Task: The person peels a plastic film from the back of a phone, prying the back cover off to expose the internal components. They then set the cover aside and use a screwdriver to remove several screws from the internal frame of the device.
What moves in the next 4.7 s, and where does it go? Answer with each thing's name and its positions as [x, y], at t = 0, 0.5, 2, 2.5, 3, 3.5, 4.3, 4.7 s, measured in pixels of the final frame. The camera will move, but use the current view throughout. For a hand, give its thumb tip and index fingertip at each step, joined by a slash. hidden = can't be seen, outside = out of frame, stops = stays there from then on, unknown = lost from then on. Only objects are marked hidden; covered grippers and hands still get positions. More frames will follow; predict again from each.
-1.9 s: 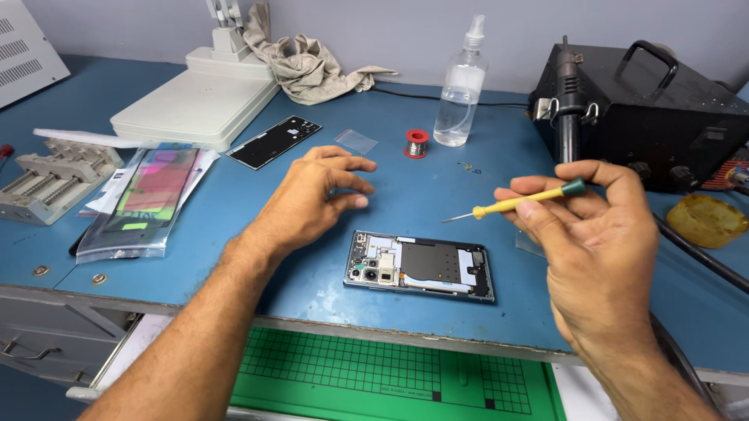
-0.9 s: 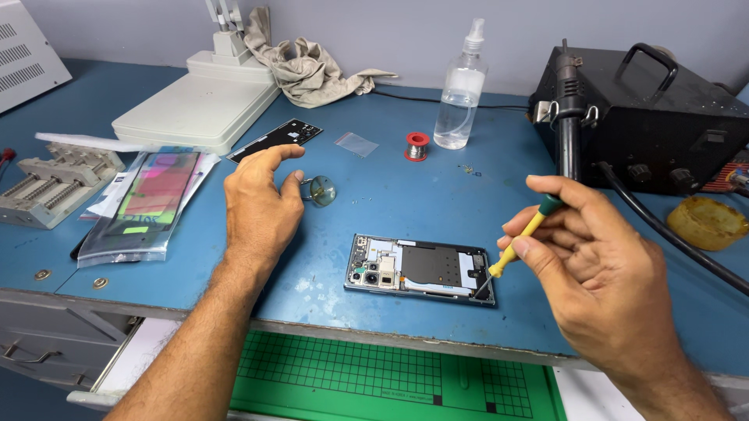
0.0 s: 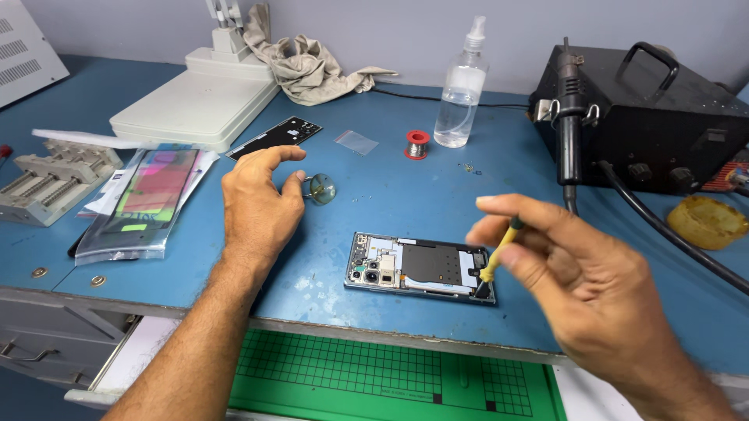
yellow screwdriver with green cap: [497, 255] [502, 247] [543, 172] [522, 204] [525, 183] [523, 187] [437, 190] [433, 192]
left hand: [301, 173]/[300, 153] [300, 174]/[299, 155] [466, 236]/[457, 229] [342, 206]/[354, 195] [457, 243]/[455, 210] [359, 212]/[367, 189] [386, 223]/[409, 183] [385, 233]/[410, 187]
right hand: [506, 258]/[491, 209] [516, 244]/[507, 195] [560, 168]/[587, 106] [529, 204]/[544, 152] [536, 180]/[561, 130] [534, 186]/[559, 135] [439, 189]/[444, 139] [434, 190]/[432, 142]

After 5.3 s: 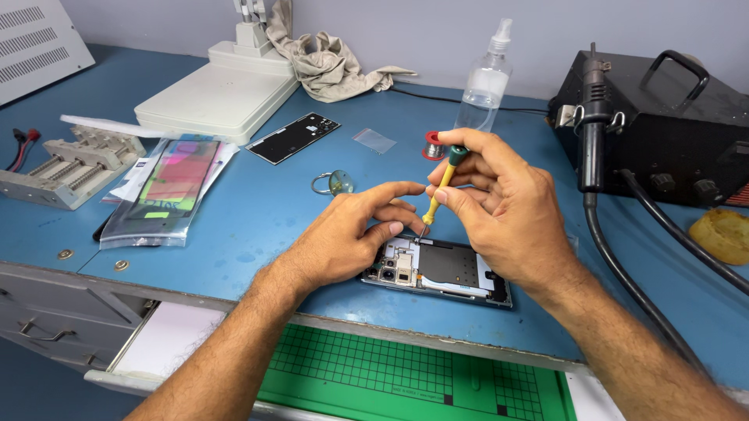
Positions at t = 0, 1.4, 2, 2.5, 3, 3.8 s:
yellow screwdriver with green cap: [440, 192] [437, 191] [435, 189] [432, 189] [452, 168] [453, 173]
left hand: [396, 228]/[423, 186] [370, 203]/[379, 173] [372, 207]/[378, 174] [372, 206]/[378, 173] [408, 234]/[412, 209] [405, 234]/[409, 206]
right hand: [438, 190]/[436, 140] [430, 190]/[417, 142] [436, 186]/[422, 138] [428, 186]/[418, 130] [459, 165]/[466, 97] [458, 171]/[466, 111]

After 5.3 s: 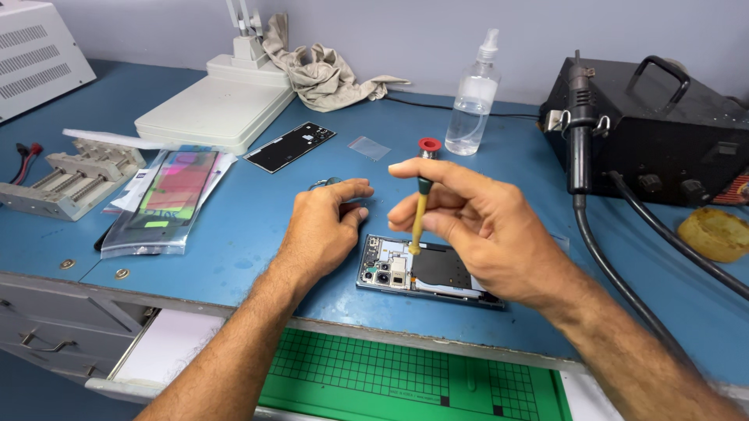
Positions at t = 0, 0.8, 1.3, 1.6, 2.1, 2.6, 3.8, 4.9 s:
yellow screwdriver with green cap: [419, 221] [419, 218] [420, 214] [424, 215] [437, 182] [441, 192] [429, 228] [415, 232]
left hand: [364, 209]/[372, 186] [363, 211]/[369, 190] [364, 211]/[372, 191] [370, 213]/[376, 193] [398, 250]/[401, 234] [368, 213]/[378, 200] [360, 211]/[371, 196] [360, 212]/[369, 193]
right hand: [415, 228]/[391, 176] [417, 214]/[403, 168] [415, 214]/[401, 169] [411, 218]/[403, 167] [442, 184]/[441, 116] [445, 195]/[444, 134] [430, 232]/[415, 173] [406, 244]/[389, 191]

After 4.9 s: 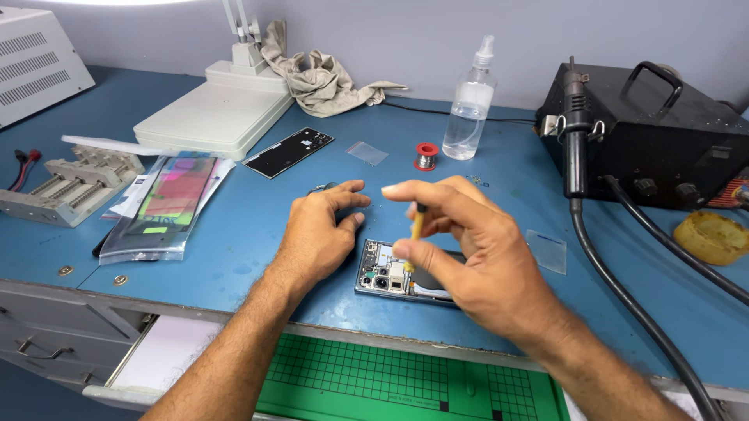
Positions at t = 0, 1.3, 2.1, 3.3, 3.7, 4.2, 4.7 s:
yellow screwdriver with green cap: [414, 237] [416, 234] [436, 170] [402, 192] [398, 195] [386, 196] [387, 194]
left hand: [359, 217]/[368, 198] [361, 219]/[369, 199] [389, 223]/[390, 217] [369, 219]/[392, 191] [368, 219]/[391, 194] [366, 214]/[380, 190] [368, 214]/[381, 192]
right hand: [405, 249]/[388, 196] [411, 232]/[394, 182] [446, 165]/[457, 117] [409, 184]/[403, 139] [401, 186]/[396, 140] [384, 193]/[363, 146] [386, 183]/[363, 139]

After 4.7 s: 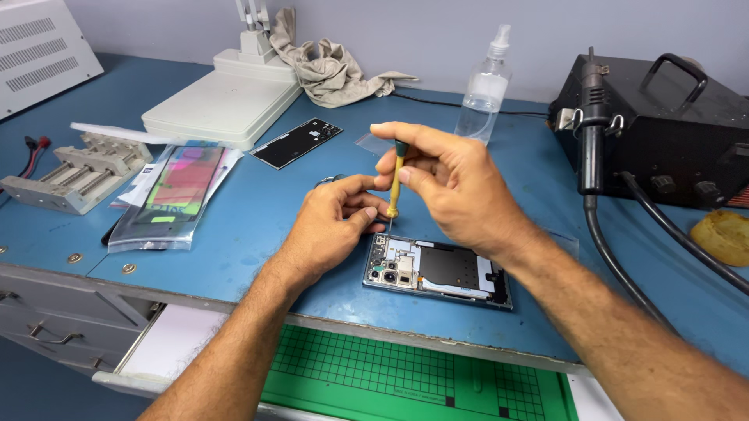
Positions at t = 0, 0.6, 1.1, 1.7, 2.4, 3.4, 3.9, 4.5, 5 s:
yellow screwdriver with green cap: [396, 187] [396, 190] [397, 190] [407, 178] [407, 182] [381, 194] stops
left hand: [375, 208]/[388, 185] [376, 210]/[389, 189] [379, 211]/[392, 189] [376, 214]/[395, 187] [370, 206]/[382, 186] [376, 223]/[387, 192] [385, 230]/[382, 199] [364, 215]/[383, 182] [373, 220]/[383, 178]
right hand: [394, 175]/[372, 131] [385, 188]/[367, 142] [391, 182]/[376, 137] [412, 174]/[400, 110] [413, 179]/[410, 121] [366, 183]/[359, 148] [367, 183]/[355, 146] [371, 179]/[353, 141] [366, 191]/[353, 139]

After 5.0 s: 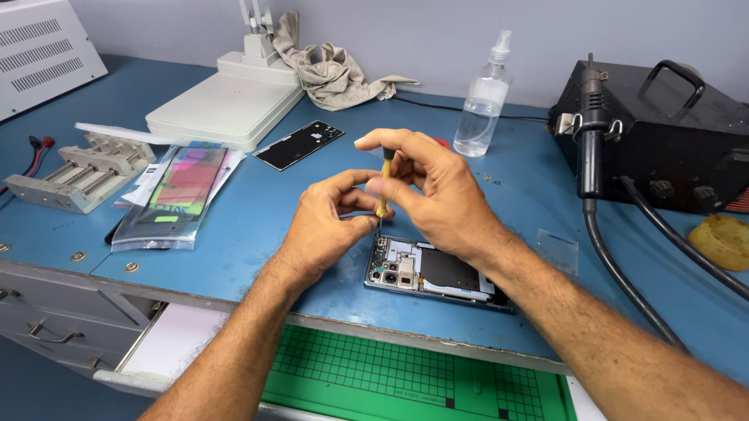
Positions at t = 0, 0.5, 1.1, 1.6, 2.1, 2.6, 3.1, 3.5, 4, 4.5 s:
yellow screwdriver with green cap: [384, 193] [378, 196] [377, 192] [382, 188] [391, 180] [417, 159] [406, 201] [392, 204] [386, 206] [381, 203]
left hand: [375, 221]/[384, 179] [380, 221]/[388, 185] [379, 228]/[385, 185] [379, 230]/[383, 181] [368, 222]/[383, 181] [369, 215]/[367, 184] [377, 222]/[380, 173] [364, 223]/[378, 175] [386, 241]/[380, 190] [373, 241]/[379, 189]
right hand: [369, 191]/[356, 140] [365, 184]/[345, 140] [375, 184]/[351, 135] [378, 183]/[358, 135] [395, 174]/[381, 111] [422, 158]/[423, 94] [408, 199]/[405, 141] [384, 208]/[379, 157] [371, 203]/[361, 158] [376, 201]/[354, 156]

